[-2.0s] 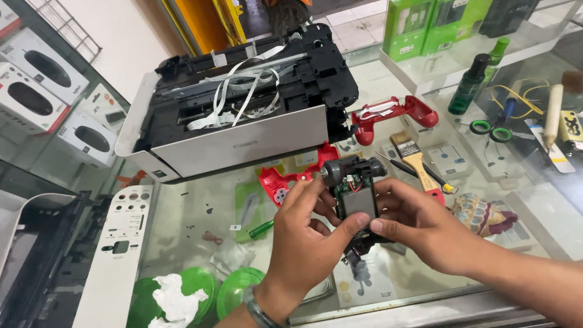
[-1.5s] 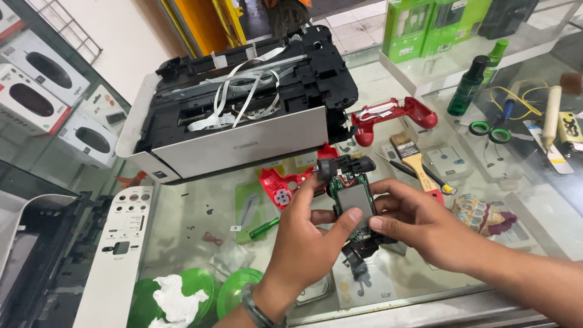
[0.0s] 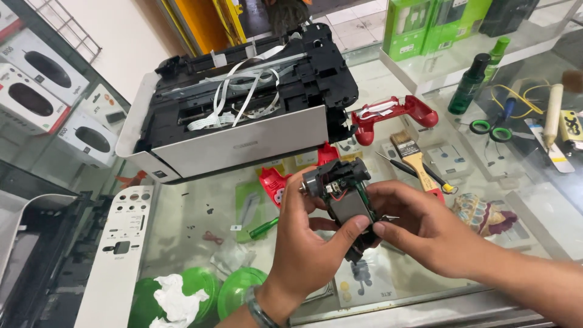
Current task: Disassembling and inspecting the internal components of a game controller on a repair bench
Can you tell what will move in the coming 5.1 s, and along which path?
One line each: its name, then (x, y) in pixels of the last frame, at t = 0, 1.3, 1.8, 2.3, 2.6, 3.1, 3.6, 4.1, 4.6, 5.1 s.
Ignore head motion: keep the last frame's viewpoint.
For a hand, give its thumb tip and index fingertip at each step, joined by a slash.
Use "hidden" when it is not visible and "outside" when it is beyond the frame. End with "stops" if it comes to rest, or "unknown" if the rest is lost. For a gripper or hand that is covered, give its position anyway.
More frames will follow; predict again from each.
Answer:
black game controller internal assembly with circuit board: (348, 208) (358, 204) (368, 201) (365, 211) (356, 193) (362, 200) (374, 214) (386, 246) (386, 250) (367, 214)
left hand: (362, 221)/(326, 172) (354, 216)/(316, 192) (346, 220)/(317, 173) (342, 214)/(339, 193) (338, 207)/(320, 177) (333, 205)/(321, 172) (340, 223)/(346, 201) (363, 288)/(353, 235) (353, 297)/(352, 245) (328, 221)/(340, 203)
right hand: (377, 225)/(360, 198) (370, 229)/(370, 190) (393, 208)/(395, 198) (389, 221)/(387, 217) (410, 182)/(402, 136) (401, 189)/(379, 162) (402, 227)/(398, 163) (429, 263)/(423, 227) (435, 268)/(425, 240) (397, 225)/(393, 180)

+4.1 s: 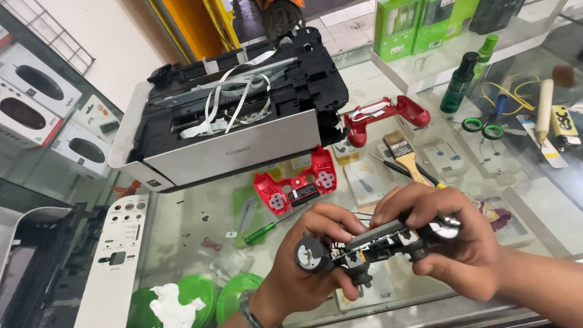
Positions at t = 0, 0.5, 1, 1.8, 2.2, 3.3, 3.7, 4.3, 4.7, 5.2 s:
black game controller internal assembly with circuit board: (378, 246) (377, 251) (361, 214) (366, 231) (355, 203) (357, 189) (356, 191) (351, 193) (348, 187) (363, 201)
left hand: (355, 291)/(345, 237) (344, 300)/(344, 247) (320, 223)/(333, 204) (352, 292)/(342, 247) (350, 230)/(354, 234) (333, 215)/(330, 188) (336, 222)/(332, 192) (333, 214)/(326, 194) (332, 208)/(325, 186) (350, 227)/(344, 182)
right hand: (422, 262)/(415, 226) (428, 267)/(416, 239) (391, 224)/(386, 179) (392, 222)/(378, 182) (404, 194)/(371, 156) (392, 185)/(404, 154) (389, 183)/(390, 158) (381, 188)/(374, 177) (383, 183)/(379, 165) (367, 218)/(380, 165)

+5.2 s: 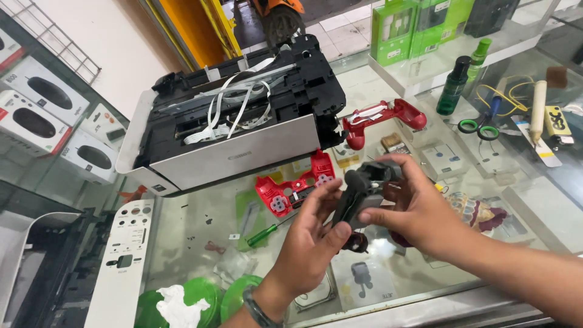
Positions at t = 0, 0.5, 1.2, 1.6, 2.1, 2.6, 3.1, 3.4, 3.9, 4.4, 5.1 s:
black game controller internal assembly with circuit board: (360, 200) (359, 221) (356, 210) (362, 207) (365, 209) (359, 203) (359, 207) (357, 203) stops
left hand: (346, 225)/(341, 183) (348, 215)/(349, 204) (335, 211)/(330, 187) (343, 219)/(334, 194) (342, 220)/(333, 195) (344, 215)/(331, 187) (354, 222)/(343, 184) (356, 222)/(352, 190) (363, 234)/(335, 178) (357, 229)/(334, 182) (358, 220)/(345, 201)
right hand: (364, 218)/(377, 165) (359, 240)/(367, 202) (364, 204)/(368, 196) (356, 226)/(373, 192) (357, 233)/(377, 193) (363, 224)/(368, 184) (366, 216)/(359, 182) (362, 224)/(358, 185) (367, 214)/(357, 180) (366, 219)/(361, 179) (360, 222)/(364, 180)

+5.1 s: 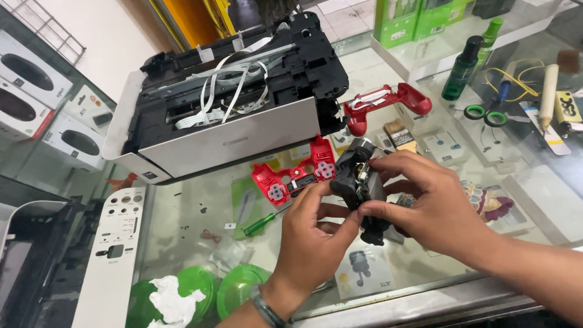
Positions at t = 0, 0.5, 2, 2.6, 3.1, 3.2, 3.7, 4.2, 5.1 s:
black game controller internal assembly with circuit board: (363, 189) (364, 186) (364, 197) (353, 193) (358, 196) (357, 196) (357, 204) (355, 200) (355, 198)
left hand: (362, 209)/(349, 189) (354, 213)/(343, 190) (351, 219)/(342, 197) (337, 201)/(330, 188) (344, 205)/(336, 184) (345, 204)/(335, 185) (346, 208)/(335, 197) (354, 210)/(340, 201) (352, 212)/(336, 208)
right hand: (364, 211)/(368, 167) (377, 206)/(381, 164) (364, 216)/(381, 187) (367, 192)/(359, 168) (369, 203)/(375, 176) (368, 206)/(383, 165) (369, 211)/(375, 164) (362, 225)/(371, 191) (363, 224)/(367, 187)

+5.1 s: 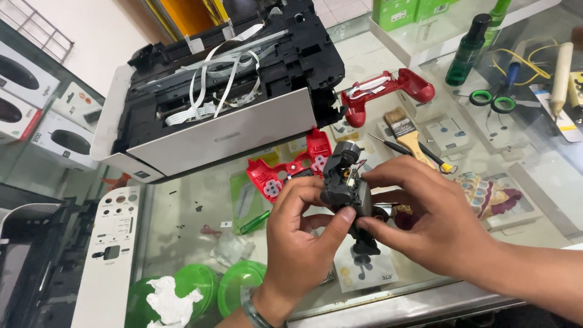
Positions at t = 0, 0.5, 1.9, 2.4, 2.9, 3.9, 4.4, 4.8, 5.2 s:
black game controller internal assembly with circuit board: (352, 195) (356, 194) (366, 202) (352, 202) (352, 206) stops
left hand: (349, 211)/(331, 206) (347, 219)/(328, 208) (346, 220)/(332, 205) (352, 212)/(336, 185) (352, 212)/(337, 188) (334, 204)/(339, 180) (336, 204)/(327, 170) (331, 202)/(326, 177) (326, 199)/(321, 177)
right hand: (360, 222)/(365, 183) (365, 227)/(374, 183) (362, 235)/(372, 169) (358, 221)/(362, 186) (357, 223)/(363, 187) (362, 217)/(370, 195) (361, 219)/(362, 192) (368, 215)/(384, 154) (367, 211)/(355, 182)

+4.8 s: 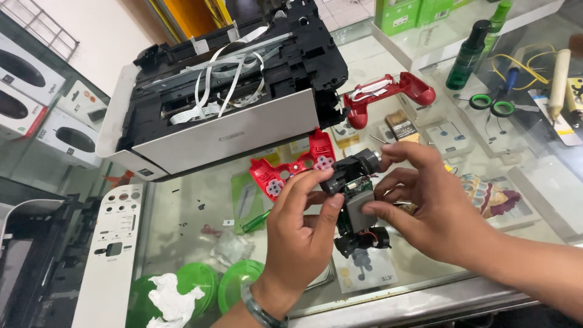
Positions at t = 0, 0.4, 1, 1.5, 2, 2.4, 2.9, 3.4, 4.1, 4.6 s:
black game controller internal assembly with circuit board: (357, 202) (358, 205) (359, 208) (358, 203) (345, 207) (356, 210) (367, 208) (368, 189) (373, 185) (369, 189)
left hand: (336, 198)/(331, 174) (331, 196)/(326, 174) (335, 197)/(332, 178) (344, 207)/(333, 180) (343, 215)/(317, 181) (340, 220)/(321, 192) (331, 220)/(330, 206) (336, 203)/(329, 179) (330, 206)/(329, 175) (325, 198)/(331, 182)
right hand: (371, 212)/(388, 153) (370, 209)/(359, 180) (373, 211)/(354, 179) (374, 206)/(355, 173) (362, 227)/(370, 174) (358, 226)/(360, 199) (376, 210)/(376, 181) (384, 192)/(397, 147) (396, 180)/(400, 134) (387, 187)/(390, 137)

